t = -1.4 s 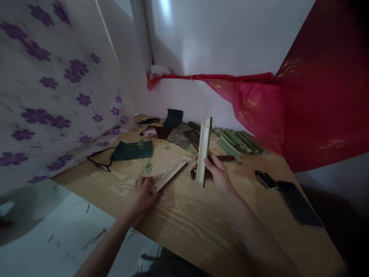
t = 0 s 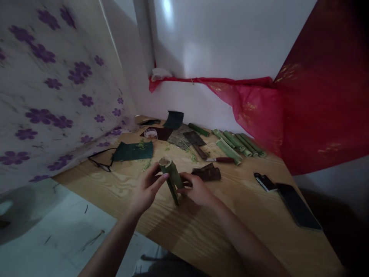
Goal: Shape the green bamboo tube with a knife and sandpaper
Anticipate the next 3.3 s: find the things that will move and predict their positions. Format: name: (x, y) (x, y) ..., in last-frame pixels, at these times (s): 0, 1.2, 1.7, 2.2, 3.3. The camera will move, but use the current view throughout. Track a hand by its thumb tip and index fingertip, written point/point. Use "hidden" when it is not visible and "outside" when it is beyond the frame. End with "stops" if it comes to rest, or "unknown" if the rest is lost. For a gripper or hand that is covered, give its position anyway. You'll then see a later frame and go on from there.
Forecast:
green bamboo tube half: (175, 177) (180, 184) (183, 182) (167, 174) (155, 143)
green bamboo tube half: (170, 182) (174, 185) (178, 183) (164, 176) (154, 145)
left hand: (169, 173)/(171, 165) (180, 189)/(177, 174) (183, 193)/(182, 180) (170, 179)/(167, 167) (157, 143)/(153, 141)
right hand: (178, 192)/(172, 178) (176, 203)/(172, 192) (178, 206)/(178, 200) unknown

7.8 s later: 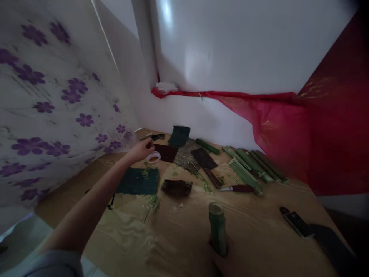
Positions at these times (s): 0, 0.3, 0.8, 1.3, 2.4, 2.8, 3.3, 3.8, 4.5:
green bamboo tube half: hidden (209, 234) (223, 245) (221, 246) (223, 241) (223, 242) (217, 245) (224, 254) (239, 237)
green bamboo tube half: hidden (205, 235) (219, 247) (217, 248) (219, 243) (219, 243) (215, 250) (223, 257) (236, 239)
thin rubber band: hidden (191, 194) (193, 204) (193, 203) (189, 199) (194, 210) (203, 232) hidden hidden

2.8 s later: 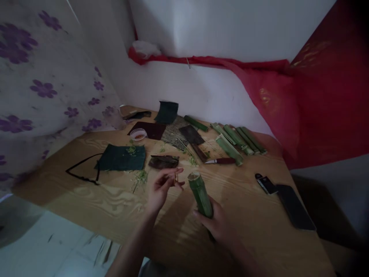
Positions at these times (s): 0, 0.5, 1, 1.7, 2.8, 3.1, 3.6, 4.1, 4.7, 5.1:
green bamboo tube half: (203, 203) (198, 207) (203, 212) (217, 198) (215, 212) (213, 215) (214, 215) (206, 218) (150, 171) (151, 179)
green bamboo tube half: (199, 205) (197, 210) (202, 214) (214, 200) (214, 216) (211, 219) (212, 219) (205, 220) (148, 171) (148, 179)
thin rubber band: (176, 179) (184, 196) hidden hidden (196, 210) (185, 215) (194, 214) hidden hidden hidden
left hand: (175, 178)/(176, 170) (189, 216)/(188, 171) (196, 225)/(208, 196) (187, 221)/(185, 223) (203, 222)/(202, 204) (188, 209)/(193, 207) (197, 223)/(205, 211) (199, 228)/(198, 212) (152, 186)/(150, 188) (151, 190)/(151, 190)
right hand: (194, 211)/(197, 206) (204, 221)/(201, 215) (212, 217)/(205, 205) (208, 207)/(213, 207) (228, 217)/(220, 212) (224, 215)/(216, 211) (226, 217)/(217, 211) (219, 218)/(211, 214) (121, 142)/(126, 146) (130, 143)/(130, 139)

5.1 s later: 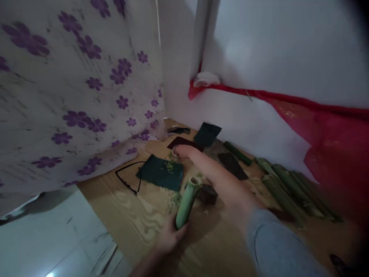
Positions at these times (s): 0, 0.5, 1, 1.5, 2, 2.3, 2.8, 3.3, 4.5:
green bamboo tube half: (187, 204) (188, 202) (187, 199) (199, 207) (210, 214) (222, 227) (232, 253) (237, 259) (239, 268)
green bamboo tube half: (184, 202) (185, 201) (185, 197) (197, 205) (208, 212) (219, 223) (231, 248) (236, 254) (237, 264)
thin rubber band: hidden (177, 148) (202, 169) (238, 219) (267, 233) (293, 246) (282, 257) (272, 262) (264, 268)
left hand: (188, 220)/(184, 217) (189, 220)/(187, 217) (190, 216)/(187, 215) (199, 226)/(195, 224) (213, 236)/(206, 231) (226, 250)/(217, 247) (218, 272)/(221, 267) (211, 264)/(213, 256) outside/(217, 273)
right hand: (172, 156)/(172, 152) (174, 151)/(175, 148) (199, 171)/(200, 170) (239, 234)/(233, 227) outside (286, 269)/(267, 220) outside/(263, 225) outside/(253, 241) outside/(252, 257)

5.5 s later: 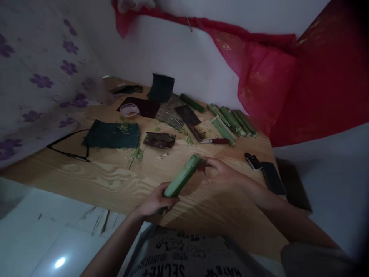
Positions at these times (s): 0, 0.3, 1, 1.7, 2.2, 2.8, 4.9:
green bamboo tube half: (182, 178) (182, 178) (181, 178) (177, 191) (177, 194) (177, 192) hidden
green bamboo tube half: (179, 177) (180, 177) (178, 177) (176, 188) (176, 192) (176, 190) hidden
thin rubber band: (194, 162) (195, 160) (192, 159) (195, 181) (192, 185) hidden hidden
left hand: (180, 200)/(176, 197) (183, 199)/(179, 198) (187, 192)/(182, 194) (159, 203)/(164, 196) (159, 210)/(163, 199) (163, 208)/(164, 201) unknown
right hand: (201, 185)/(200, 172) (211, 175)/(216, 180) (211, 162)/(202, 155) (206, 174)/(192, 170) (190, 197)/(188, 177) (184, 194)/(183, 179) unknown

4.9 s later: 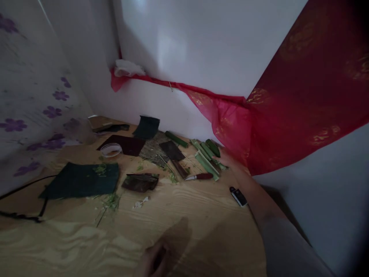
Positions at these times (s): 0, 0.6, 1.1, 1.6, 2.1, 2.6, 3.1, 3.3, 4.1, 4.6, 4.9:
dark green bamboo tube: hidden hidden (185, 213) (179, 220) (183, 225) (184, 224) (190, 234) (200, 239) (205, 208) (198, 210) (204, 202)
thin rubber band: hidden hidden hidden (173, 190) (171, 199) (167, 197) (164, 191) hidden hidden hidden hidden

